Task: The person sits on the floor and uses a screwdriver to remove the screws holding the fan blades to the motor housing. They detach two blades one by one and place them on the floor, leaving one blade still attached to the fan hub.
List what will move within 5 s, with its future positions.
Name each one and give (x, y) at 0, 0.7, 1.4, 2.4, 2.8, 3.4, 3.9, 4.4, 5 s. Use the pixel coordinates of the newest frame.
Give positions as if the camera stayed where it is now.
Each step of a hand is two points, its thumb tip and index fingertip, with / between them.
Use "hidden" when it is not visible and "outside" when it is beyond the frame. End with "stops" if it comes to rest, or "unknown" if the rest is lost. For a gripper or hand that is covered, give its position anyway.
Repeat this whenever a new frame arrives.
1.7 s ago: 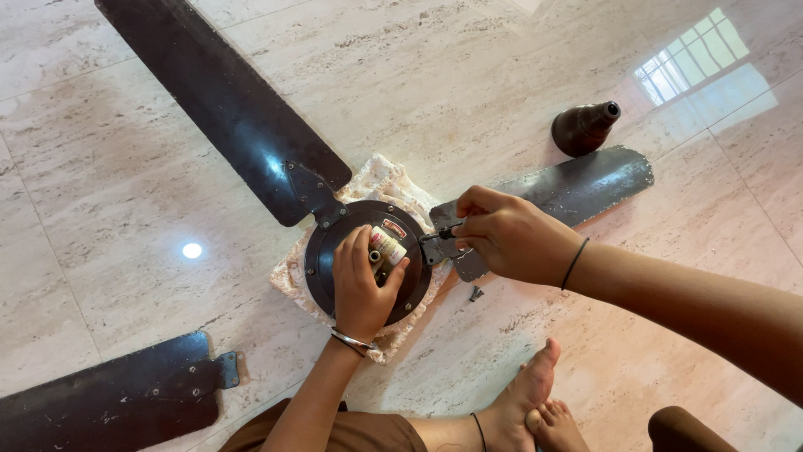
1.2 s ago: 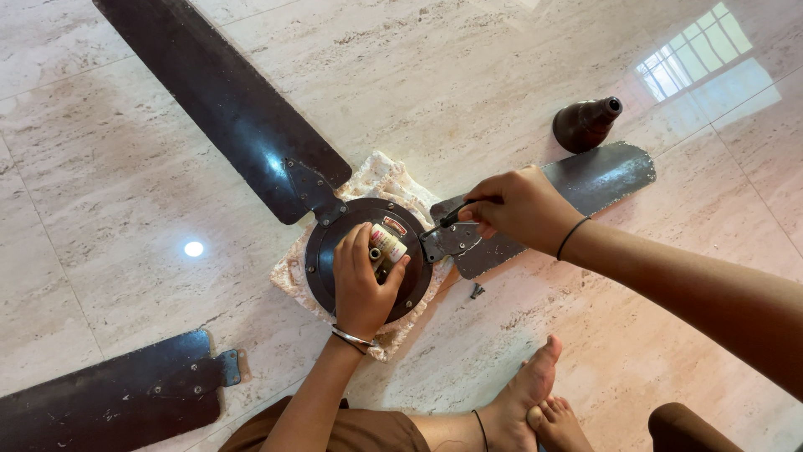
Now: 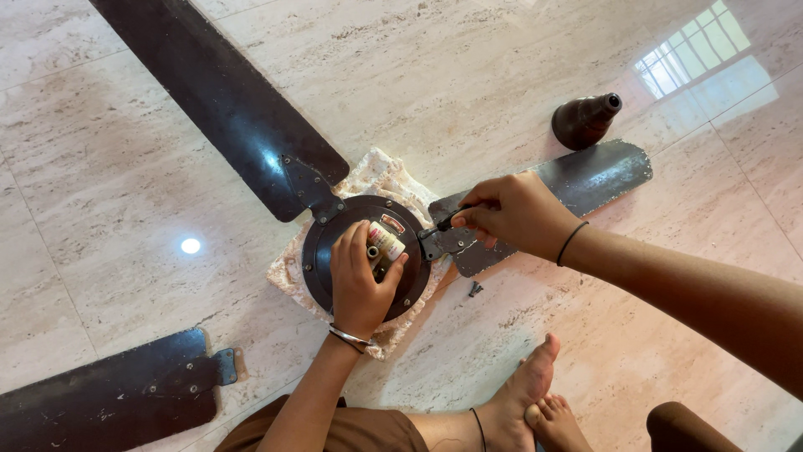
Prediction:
black-handled screwdriver: (445, 223) (442, 233) (449, 223) (453, 223) (447, 226) (470, 257) (473, 280) (485, 283) (521, 334)
small dark screw: (420, 235) (420, 235) (420, 235) (420, 235) (420, 235) (420, 235) (426, 237) (415, 239) (470, 291)
right hand: (461, 220)/(464, 215) (472, 255)/(452, 242) (473, 225)/(465, 218) (480, 228)/(465, 219) (477, 232)/(461, 224) (482, 247)/(471, 254) (446, 254)/(448, 237) (433, 248)/(442, 246) (484, 305)/(494, 302)

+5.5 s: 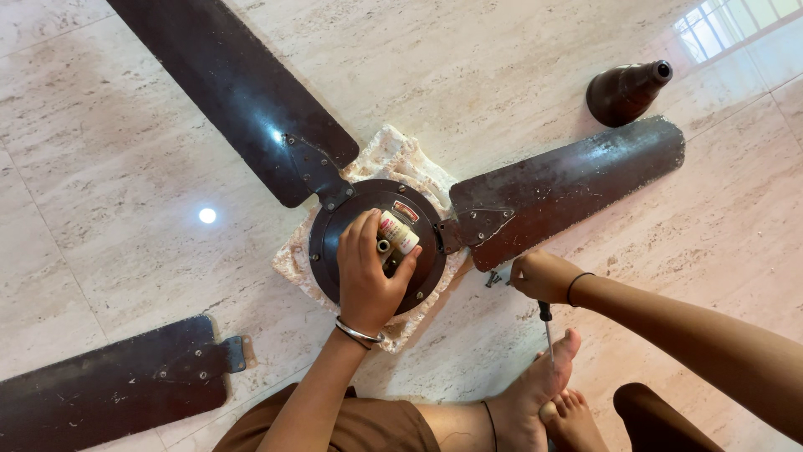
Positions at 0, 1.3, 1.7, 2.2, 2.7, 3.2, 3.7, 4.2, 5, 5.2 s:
black-handled screwdriver: (546, 316) (606, 226) (683, 272) (633, 281) (699, 384) (671, 369) (695, 414) (569, 283) (437, 148) (440, 147)
dark brown fan blade: (568, 186) (604, 194) (610, 254) (552, 266) (477, 200) (50, 344) (34, 356) (33, 341) stops
round fan motor housing with one blade: (376, 247) (373, 248) (373, 248) (373, 248) (373, 248) (373, 248) (373, 248) (373, 248) (363, 218) (366, 215)
white styrofoam block: (376, 240) (376, 240) (376, 240) (376, 240) (376, 240) (376, 240) (376, 240) (376, 240) (371, 221) (372, 215)
left hand: (418, 251)/(377, 211) (409, 256)/(344, 214) (300, 256)/(312, 230) (330, 281)/(407, 301) (367, 335)/(397, 313) (174, 369)/(169, 342) (164, 347)/(171, 338) (168, 359)/(149, 390) (339, 278)/(307, 256) (336, 265)/(296, 250)
right hand: (515, 282)/(515, 283) (618, 218)/(617, 223) (676, 248)/(668, 255) (648, 216)/(646, 236) (701, 305)/(669, 309) (694, 300)/(673, 302) (712, 351)/(688, 339) (623, 355)/(616, 358) (434, 157)/(439, 152) (437, 159)/(441, 157)

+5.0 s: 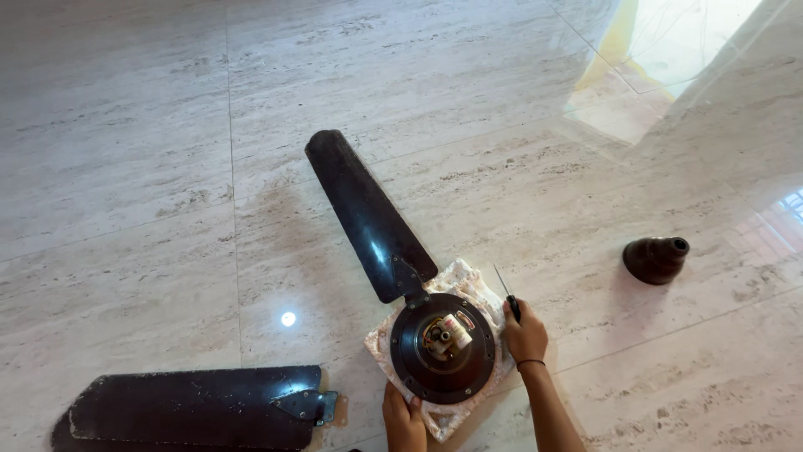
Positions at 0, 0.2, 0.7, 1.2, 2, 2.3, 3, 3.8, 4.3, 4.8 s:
black-handled screwdriver: (511, 300) (514, 300) (518, 308) (524, 339) hidden hidden (441, 416) outside (508, 301) (498, 306)
round fan motor housing with one blade: (442, 348) (445, 346) (444, 342) (444, 334) (457, 325) (446, 323) (435, 313) (437, 305) stops
white styrofoam block: (445, 350) (447, 346) (444, 339) (456, 334) (434, 310) stops
left hand: (417, 400)/(395, 374) (416, 387)/(388, 366) (401, 366)/(388, 345) (390, 339)/(386, 320) (380, 296)/(382, 291) (439, 299)/(437, 296) (455, 306)/(428, 286) (444, 316)/(422, 277) (413, 297)/(409, 283) (431, 295)/(434, 297)
right hand: (507, 307)/(513, 303) (510, 309)/(515, 308) (513, 314)/(520, 317) (519, 345)/(529, 355) unknown

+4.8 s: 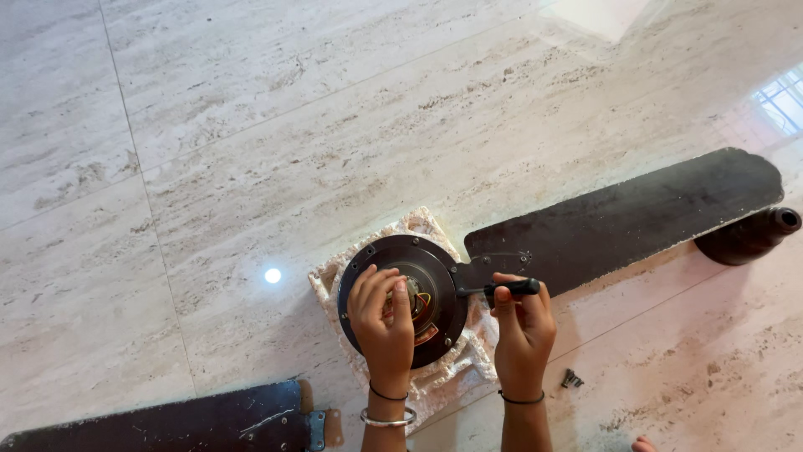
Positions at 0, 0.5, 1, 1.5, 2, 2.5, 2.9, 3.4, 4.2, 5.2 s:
black-handled screwdriver: (497, 289) (501, 302) (496, 289) (496, 291) (477, 290) (460, 295) (460, 300) (451, 294) (456, 305) (469, 308)
left hand: (400, 283)/(404, 281) (406, 282)/(409, 282) (416, 296)/(418, 286) (426, 303)/(430, 291) (456, 299)/(454, 273) (454, 300)/(462, 279) (448, 310)/(458, 288) (455, 301)/(444, 280) (451, 308)/(452, 283) (461, 314)/(465, 284)
right hand: (500, 290)/(495, 282) (507, 297)/(521, 286) (503, 290)/(514, 278) (508, 294)/(511, 281) (486, 291)/(484, 278) (468, 302)/(465, 282) (460, 306)/(472, 280) (476, 307)/(478, 287) (472, 309)/(469, 289) (473, 313)/(468, 295)

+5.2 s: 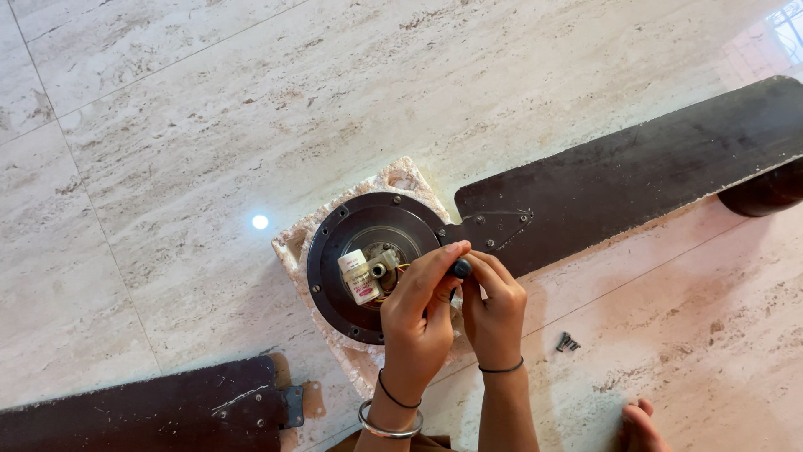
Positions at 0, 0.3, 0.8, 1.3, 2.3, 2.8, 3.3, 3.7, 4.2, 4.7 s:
black-handled screwdriver: (460, 267) (471, 274) (472, 274) (481, 265) (455, 265) (450, 270) (451, 270) (453, 277) (456, 281) (459, 283)
left hand: (452, 278)/(459, 244) (451, 284)/(472, 246) (450, 280)/(471, 251) (468, 270)/(478, 243) (457, 267)/(449, 241) (440, 276)/(453, 250) (450, 270)/(449, 248) (446, 276)/(449, 253) (451, 277)/(451, 258) (453, 277)/(452, 259)
right hand: (464, 270)/(459, 251) (460, 270)/(459, 258) (453, 262)/(455, 252) (465, 263)/(473, 243) (454, 261)/(460, 242) (503, 265)/(508, 238) (487, 270)/(486, 243) (500, 274)/(506, 249) (466, 279)/(462, 250) (441, 283)/(450, 240)

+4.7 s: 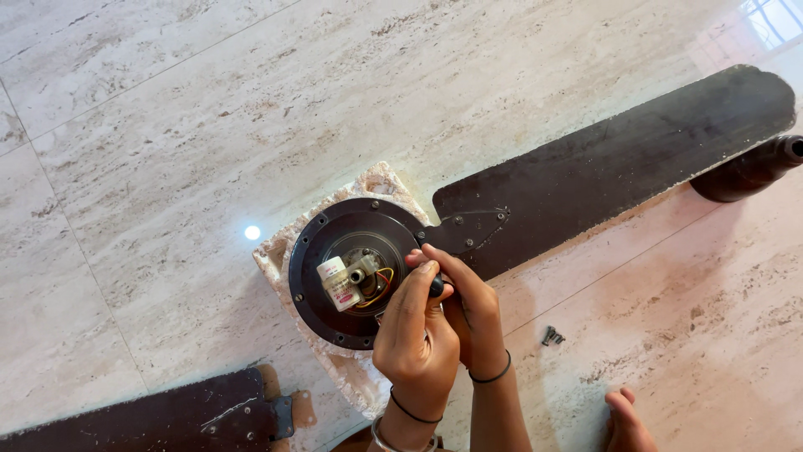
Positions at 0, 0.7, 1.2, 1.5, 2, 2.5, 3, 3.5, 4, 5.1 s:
black-handled screwdriver: (435, 286) (446, 282) (449, 284) (455, 287) (457, 284) (463, 291) (462, 293) (480, 285) (483, 252) (456, 231)
left hand: (430, 280)/(426, 263) (441, 277)/(440, 260) (435, 282)/(447, 261) (434, 293)/(452, 266) (440, 300)/(471, 256) (440, 300)/(470, 273) (442, 296)/(469, 271) (463, 279)/(447, 248) (388, 267)/(400, 244) (386, 267)/(397, 244)
right hand: (419, 286)/(425, 243) (430, 276)/(435, 254) (429, 275)/(441, 251) (432, 276)/(448, 254) (442, 275)/(450, 254) (436, 283)/(445, 259) (430, 281)/(436, 256) (451, 271)/(456, 267) (474, 202)/(472, 263) (421, 198)/(467, 239)

